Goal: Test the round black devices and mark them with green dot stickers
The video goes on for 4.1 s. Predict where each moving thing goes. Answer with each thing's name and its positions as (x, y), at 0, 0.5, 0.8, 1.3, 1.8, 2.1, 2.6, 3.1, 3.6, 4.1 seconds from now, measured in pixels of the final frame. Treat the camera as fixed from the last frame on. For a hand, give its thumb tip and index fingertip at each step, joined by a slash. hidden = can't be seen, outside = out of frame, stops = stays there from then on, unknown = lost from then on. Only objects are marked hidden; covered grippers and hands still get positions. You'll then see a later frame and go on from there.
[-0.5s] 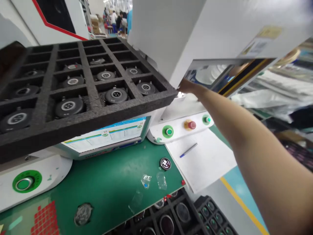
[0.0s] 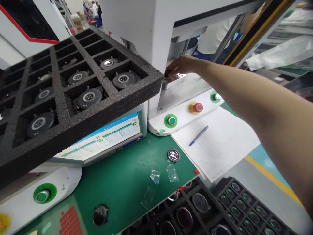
round black device: (100, 215) (100, 215) (100, 215) (90, 230) hidden hidden hidden hidden hidden hidden
clear protective film: (148, 197) (148, 197) (148, 197) (148, 197) (148, 197) (148, 197) (148, 197) (148, 197) (150, 219) outside

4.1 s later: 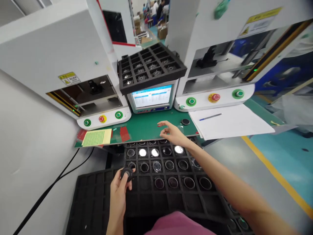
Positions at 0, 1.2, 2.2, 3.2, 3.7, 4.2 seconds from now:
round black device: (127, 174) (154, 173) (146, 181) hidden hidden hidden
round black device: (185, 121) (185, 121) (185, 121) (191, 132) (177, 170) (177, 178)
clear protective film: (163, 133) (158, 173) hidden hidden hidden hidden
left hand: (129, 171)/(130, 171) (154, 170)/(157, 164) (147, 187)/(151, 183) (206, 127)/(204, 131) (185, 172)/(186, 165) (181, 179)/(187, 174)
right hand: (159, 133)/(157, 126) (162, 168)/(168, 157) (209, 165)/(214, 163) (244, 160)/(245, 158) (210, 175)/(232, 176) (203, 181)/(219, 179)

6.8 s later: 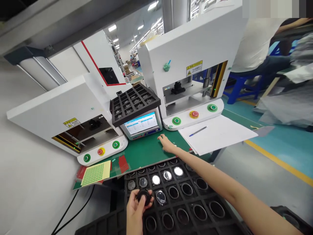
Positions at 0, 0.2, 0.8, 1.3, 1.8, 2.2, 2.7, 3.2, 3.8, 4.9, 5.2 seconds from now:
round black device: (143, 196) (143, 199) (155, 193) (157, 193) (137, 222) (138, 227) outside stops
round black device: hidden hidden hidden hidden outside outside outside outside outside (153, 225) (151, 204)
clear film with blue tab: hidden (162, 142) (160, 196) (159, 194) hidden hidden hidden hidden hidden hidden hidden
clear protective film: hidden hidden hidden hidden hidden hidden hidden hidden hidden (160, 229) (166, 157)
left hand: (145, 194)/(145, 195) (145, 192)/(146, 191) (148, 189)/(160, 187) (159, 190)/(162, 189) (140, 216)/(138, 216) (140, 234)/(143, 230) outside outside outside (146, 223)/(156, 218) (147, 202)/(151, 200)
right hand: (155, 141)/(155, 137) (156, 142)/(155, 137) (165, 187)/(167, 176) (164, 188)/(165, 179) (184, 192)/(185, 184) (187, 199)/(189, 191) (184, 222)/(187, 212) (177, 227)/(187, 222) (166, 228)/(179, 216) (156, 220)/(155, 209) (161, 157)/(163, 152)

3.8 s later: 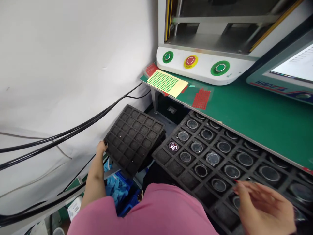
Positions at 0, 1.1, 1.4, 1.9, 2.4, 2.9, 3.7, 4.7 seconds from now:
round black device: (105, 143) (262, 187) (224, 151) (244, 110) stops
round black device: hidden hidden hidden hidden hidden hidden (150, 127) (159, 131)
black foam tray: (134, 138) (134, 138) (134, 138) (134, 138) (134, 138) (134, 138) (133, 169) hidden
clear protective film: hidden (221, 171) (307, 138) (279, 131) stops
left hand: (109, 140)/(107, 139) (258, 179)/(248, 176) (228, 149)/(235, 152) (262, 104)/(255, 103) (181, 114)/(176, 107) (154, 157)/(152, 153) (163, 158)/(161, 156) (161, 134)/(159, 131)
right hand: (231, 179)/(248, 186) (305, 207)/outside outside outside (255, 171)/(262, 173) (242, 172)/(255, 173) (243, 173)/(252, 171) (243, 170)/(249, 169)

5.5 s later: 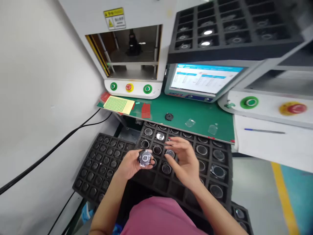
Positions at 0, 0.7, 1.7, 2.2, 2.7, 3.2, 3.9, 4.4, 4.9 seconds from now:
round black device: (145, 158) (153, 154) (163, 155) (186, 166) (194, 194) (202, 189) (211, 177) (210, 174) (201, 173)
left hand: (139, 151)/(149, 152) (151, 149)/(156, 148) (165, 150)/(165, 146) (195, 163)/(196, 159) (198, 180)/(218, 184) (203, 181)/(217, 173) (195, 163)/(207, 151) (201, 191)/(205, 160) (198, 190)/(197, 155)
right hand: (168, 153)/(172, 147) (189, 99)/(189, 96) (197, 97)/(196, 95) (216, 168)/(233, 158) (227, 183)/(284, 199) (230, 185)/(278, 200) (207, 169)/(229, 157) (207, 169)/(213, 148) (219, 176)/(236, 170)

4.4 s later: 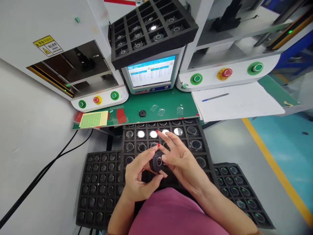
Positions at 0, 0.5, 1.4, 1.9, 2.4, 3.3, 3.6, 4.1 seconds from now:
round black device: (157, 161) (147, 164) (157, 174) (158, 174) (152, 171) (154, 168) (158, 168) (163, 171)
left hand: (162, 178)/(153, 151) (151, 179)/(148, 148) (165, 203)/(157, 158) (165, 204)/(156, 159) (150, 182)/(155, 156) (158, 169)/(165, 166) (162, 170)/(172, 162) (165, 173)/(175, 165)
right hand: (162, 156)/(166, 135) (168, 159)/(177, 149) (162, 176)/(169, 155) (161, 177)/(168, 157) (160, 174)/(166, 145) (155, 165)/(158, 155) (160, 165)/(164, 159) (163, 164)/(168, 162)

